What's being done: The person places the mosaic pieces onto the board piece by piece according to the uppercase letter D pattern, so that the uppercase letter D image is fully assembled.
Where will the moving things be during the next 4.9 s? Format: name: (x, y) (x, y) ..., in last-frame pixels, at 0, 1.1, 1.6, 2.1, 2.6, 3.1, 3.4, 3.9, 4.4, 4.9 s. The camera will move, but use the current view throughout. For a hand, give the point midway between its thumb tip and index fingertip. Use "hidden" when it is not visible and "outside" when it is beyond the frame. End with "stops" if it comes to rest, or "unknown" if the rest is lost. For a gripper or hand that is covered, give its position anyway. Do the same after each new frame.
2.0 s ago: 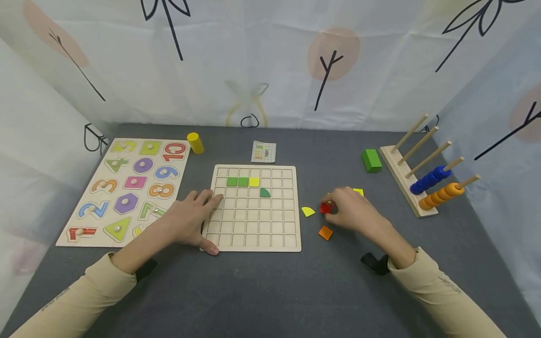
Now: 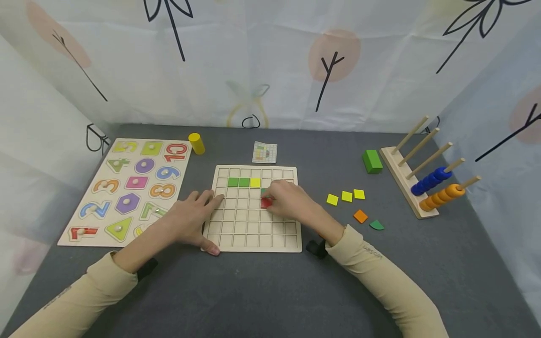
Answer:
right hand: (266, 207) (262, 207) (263, 208) (263, 208) (264, 210) (288, 210) (315, 210) (353, 219) (366, 223) (373, 228)

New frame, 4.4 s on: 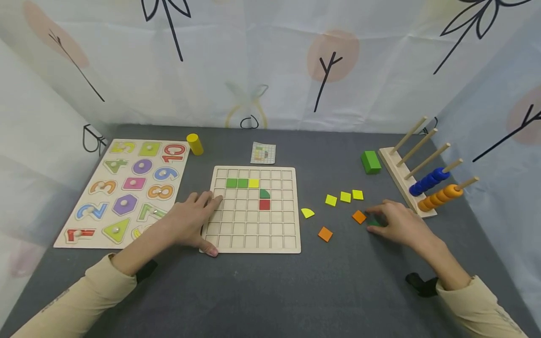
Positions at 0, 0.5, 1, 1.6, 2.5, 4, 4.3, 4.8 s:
green quarter-circle tile: hidden (376, 223) (376, 224) (372, 222) (330, 215) (264, 215) stops
right hand: (365, 223) (372, 228) (370, 229) (364, 226) (321, 220) (257, 222) (259, 221) (262, 217)

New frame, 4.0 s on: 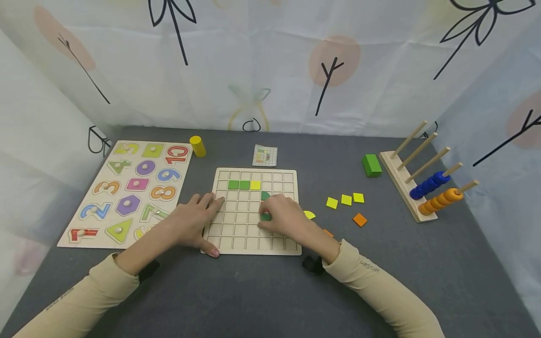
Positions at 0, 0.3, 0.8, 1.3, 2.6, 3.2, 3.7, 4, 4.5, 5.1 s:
right hand: (258, 224) (260, 223) (263, 218) (265, 217) (304, 217) (307, 219) (305, 222) (307, 225) (309, 226) (308, 222)

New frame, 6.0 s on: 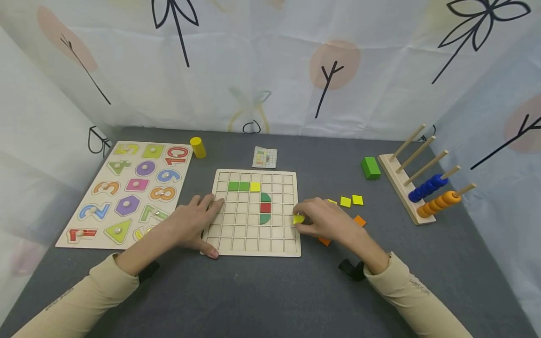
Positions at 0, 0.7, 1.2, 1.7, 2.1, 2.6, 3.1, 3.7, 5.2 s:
yellow quarter-circle tile: (298, 220) (268, 225) (254, 232) stops
right hand: (294, 223) (267, 231) (253, 236) (253, 237) (251, 237) (250, 235) (251, 233) (272, 219) (320, 245)

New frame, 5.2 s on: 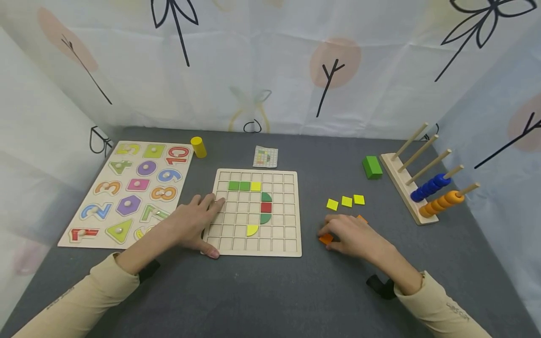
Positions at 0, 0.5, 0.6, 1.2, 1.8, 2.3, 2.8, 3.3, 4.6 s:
orange square tile: (325, 238) (319, 235) (317, 234) (314, 233) (286, 224) (255, 227) (243, 228) (239, 229) (239, 230)
right hand: (320, 245) (312, 241) (310, 240) (309, 236) (281, 229) (248, 232) (238, 232) (234, 233) (235, 236)

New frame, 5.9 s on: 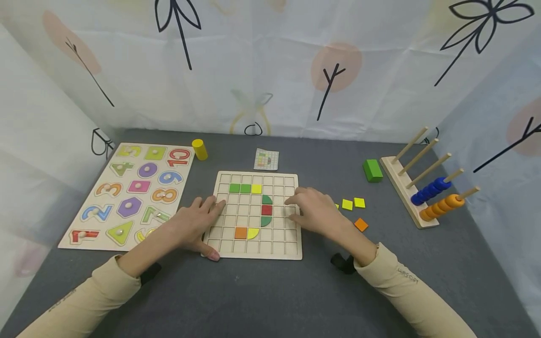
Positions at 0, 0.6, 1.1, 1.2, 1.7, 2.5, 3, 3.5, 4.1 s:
orange square tile: (361, 224) (361, 224) (361, 224) (361, 224) (354, 225) (339, 223) (315, 220) (278, 222) (237, 231)
right hand: (287, 214) (331, 218) (350, 227) (351, 228) (346, 228) (331, 225) (308, 223) (272, 228) (229, 235)

